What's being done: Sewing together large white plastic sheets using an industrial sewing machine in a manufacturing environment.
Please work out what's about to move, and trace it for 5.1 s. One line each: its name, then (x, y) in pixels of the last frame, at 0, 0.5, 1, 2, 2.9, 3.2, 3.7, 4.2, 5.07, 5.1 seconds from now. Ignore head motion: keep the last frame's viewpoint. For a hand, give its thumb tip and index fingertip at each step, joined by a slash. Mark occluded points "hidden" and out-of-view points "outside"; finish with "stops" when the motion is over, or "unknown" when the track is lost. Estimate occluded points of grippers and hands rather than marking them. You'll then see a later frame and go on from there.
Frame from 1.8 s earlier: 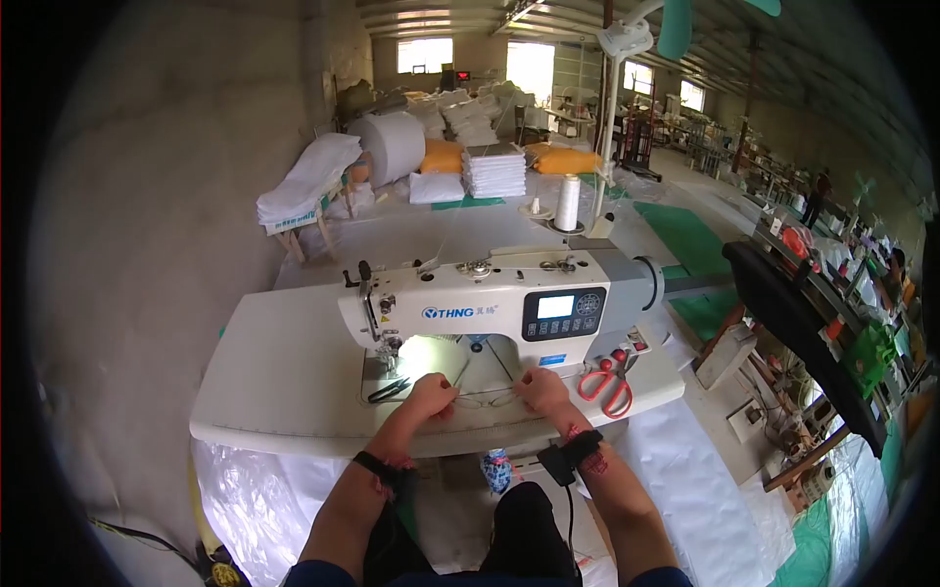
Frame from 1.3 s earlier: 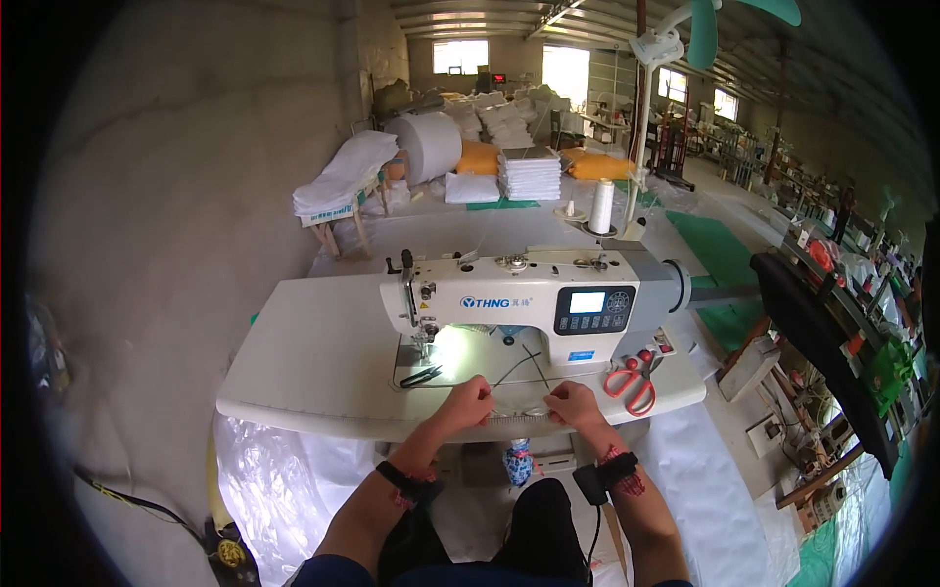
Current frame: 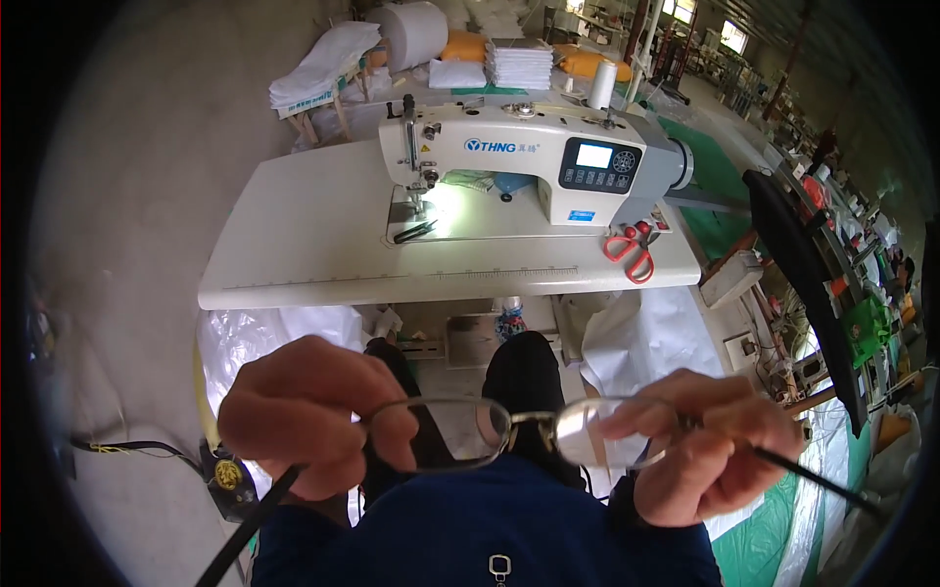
metal-framed eyeglasses: (532, 426) (549, 519) (554, 471) hidden hidden hidden hidden hidden hidden hidden
black thread snips: (414, 230) (414, 230) (414, 230) (414, 230) (414, 230) (414, 230) (495, 211) stops
white woven plastic sheet: hidden hidden hidden hidden hidden hidden hidden (331, 360) (335, 402) (333, 403)
left hand: (387, 469)/(340, 439) (368, 547)/(338, 552) (353, 551)/(326, 495) outside/(318, 580) (208, 298)/(212, 227) (410, 252)/(393, 236) (502, 228)/(483, 228) (322, 392)/(311, 394) (365, 349)/(359, 352) (363, 351)/(357, 354)
right hand: (696, 439)/(695, 435) (756, 558)/(753, 492) (763, 549)/(778, 484) outside/(825, 528) (601, 289)/(598, 245) (501, 245)/(503, 233) (515, 256)/(516, 244) (419, 280)/(410, 251) (402, 306)/(383, 254) (402, 306)/(383, 254)

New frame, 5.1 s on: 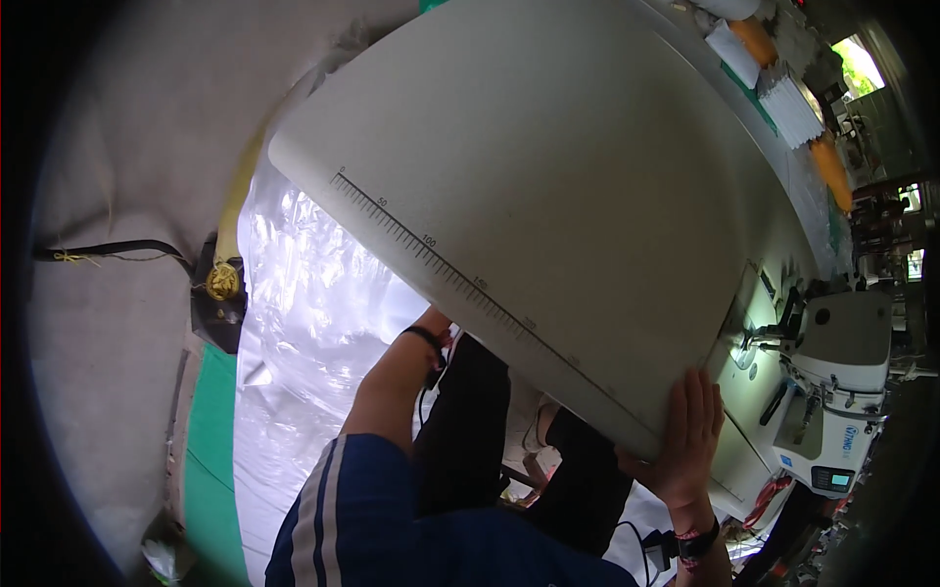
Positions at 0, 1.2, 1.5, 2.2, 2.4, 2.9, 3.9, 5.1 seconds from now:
white woven plastic sheet: (399, 316) outside outside (589, 466) (578, 429) (556, 505) (583, 437) (512, 419)
right hand: (630, 445)/(683, 383) (562, 483)/(598, 430) (685, 565)/(682, 527) (671, 504)/(671, 481) (651, 512)/(655, 485) (673, 513)/(675, 501) (675, 548)/(666, 550) (604, 213)/(651, 178)

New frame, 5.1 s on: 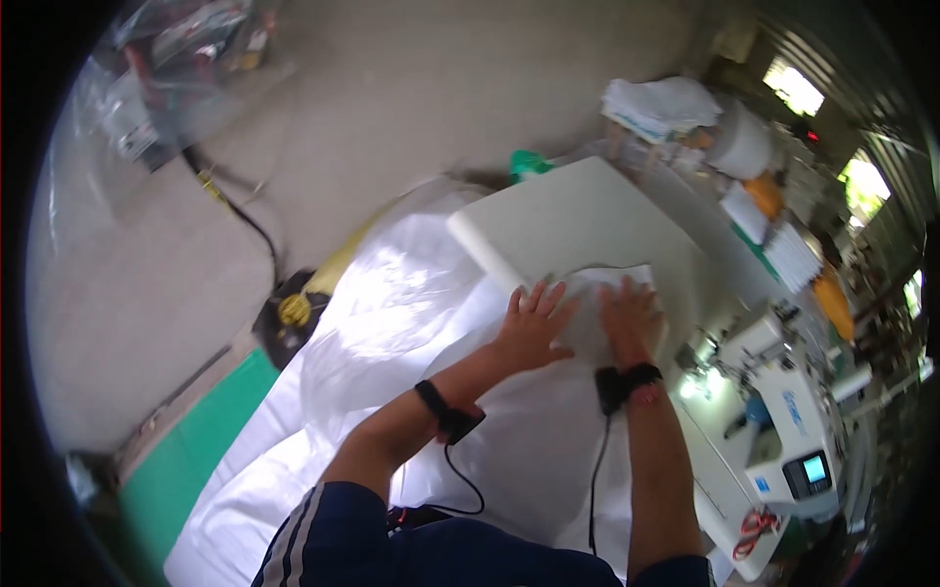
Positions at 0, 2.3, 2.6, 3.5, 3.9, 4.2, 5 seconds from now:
white woven plastic sheet: (536, 426) (531, 399) (539, 398) (525, 391) (514, 394) (526, 394) (542, 393)
clear plastic sheet: (389, 316) (389, 316) (400, 297) (390, 275) (373, 266) (367, 272) (389, 337)
left hand: (566, 351)/(570, 298) (441, 334)/(429, 320) (436, 325)/(437, 322) (388, 167)/(388, 166) (350, 73)/(356, 73) (356, 41)/(360, 51) (355, 386)/(351, 375)
right hand: (605, 288)/(632, 276) (609, 303)/(626, 280) (609, 304)/(626, 280) (607, 298)/(625, 279) (606, 297)/(623, 279) (609, 297)/(627, 279) (561, 213)/(554, 202)

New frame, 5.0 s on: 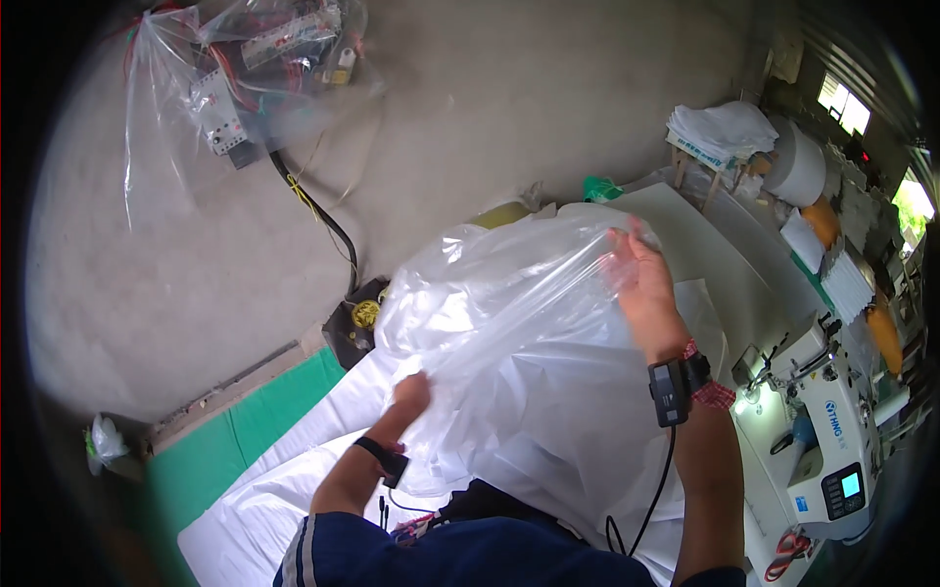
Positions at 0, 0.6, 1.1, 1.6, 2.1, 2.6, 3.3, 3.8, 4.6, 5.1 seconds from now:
clear plastic sheet: (499, 316) (385, 231) (454, 340) (446, 395) (443, 300) (444, 321) (402, 330) (383, 348) (560, 258) (649, 400)
left hand: (429, 384)/(426, 374) (216, 201)/(197, 178) (341, 406)/(339, 403) (488, 288)/(477, 289) (408, 143)/(434, 192) (360, 206)/(361, 233) (230, 136)/(240, 130) (141, 155)/(153, 121) (492, 73)/(546, 111) (532, 392)/(525, 392)
right hand: (635, 230)/(629, 221) (635, 218)/(623, 214) (536, 351)/(535, 339) (477, 492)/(461, 463) (484, 343)/(478, 336) (565, 257)/(564, 261) (608, 301)/(609, 272) (626, 214)/(630, 184) (644, 251)/(634, 232) (734, 454)/(762, 430)

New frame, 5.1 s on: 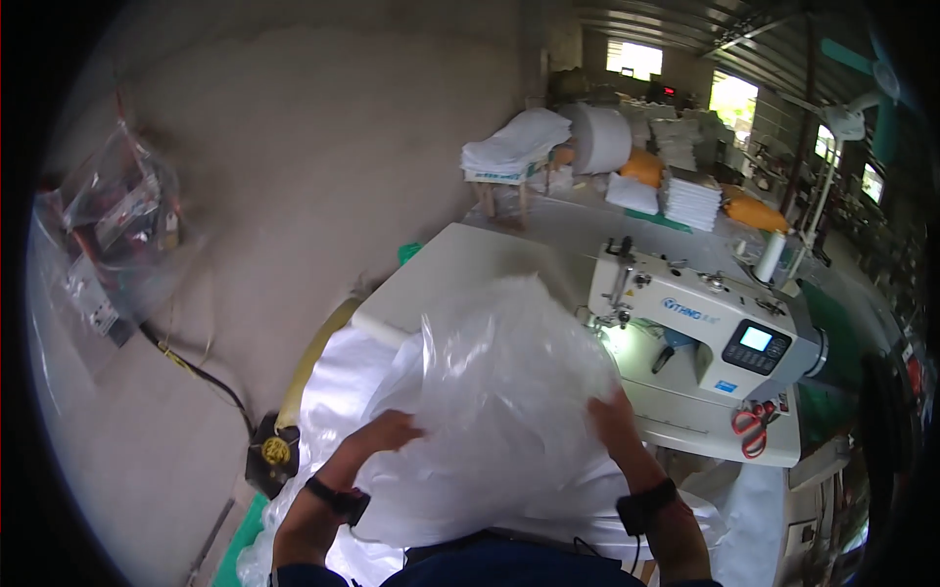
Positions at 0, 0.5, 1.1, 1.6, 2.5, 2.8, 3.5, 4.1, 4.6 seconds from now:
clear plastic sheet: (492, 396) (467, 460) (535, 433) (549, 413) (561, 431) (565, 444) (526, 412) (496, 404) (508, 416)
left hand: (411, 441)/(406, 444) (355, 334)/(363, 335) (591, 283)/(600, 260) (484, 461)/(487, 445) (584, 493)/(592, 483) (564, 410)/(552, 395) (366, 300)/(368, 306) (548, 402)/(542, 373) (544, 396)/(554, 401)
right hand: (599, 395)/(613, 361) (564, 524)/(551, 501) (568, 373)/(553, 356) (620, 350)/(621, 349) (608, 426)/(591, 429) (632, 429)/(600, 423) (654, 418)/(650, 426) (567, 397)/(564, 386) (576, 392)/(565, 395)

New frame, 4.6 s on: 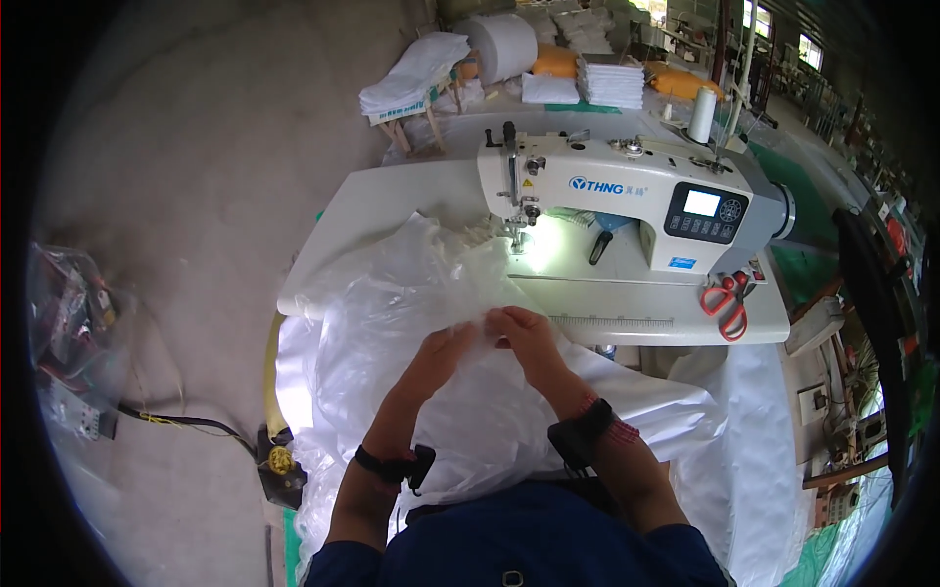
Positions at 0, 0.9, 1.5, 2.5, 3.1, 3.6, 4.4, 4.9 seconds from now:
clear plastic sheet: (433, 360) (412, 360) (405, 394) (379, 361) (446, 390) (418, 408) (406, 399) (394, 393)
left hand: (462, 327)/(481, 328) (473, 411)/(476, 387) (357, 332)/(358, 323) (115, 305)/(112, 305) (312, 259)/(304, 257) (419, 471)/(416, 472) (317, 393)/(300, 342) (272, 286)/(271, 295)
right hand: (499, 312)/(491, 318) (566, 331)/(556, 332) (485, 352)/(477, 354) (778, 368)/(776, 357) (807, 444)/(811, 442) (517, 497)/(498, 465) (479, 409)/(475, 380) (519, 423)/(516, 414)

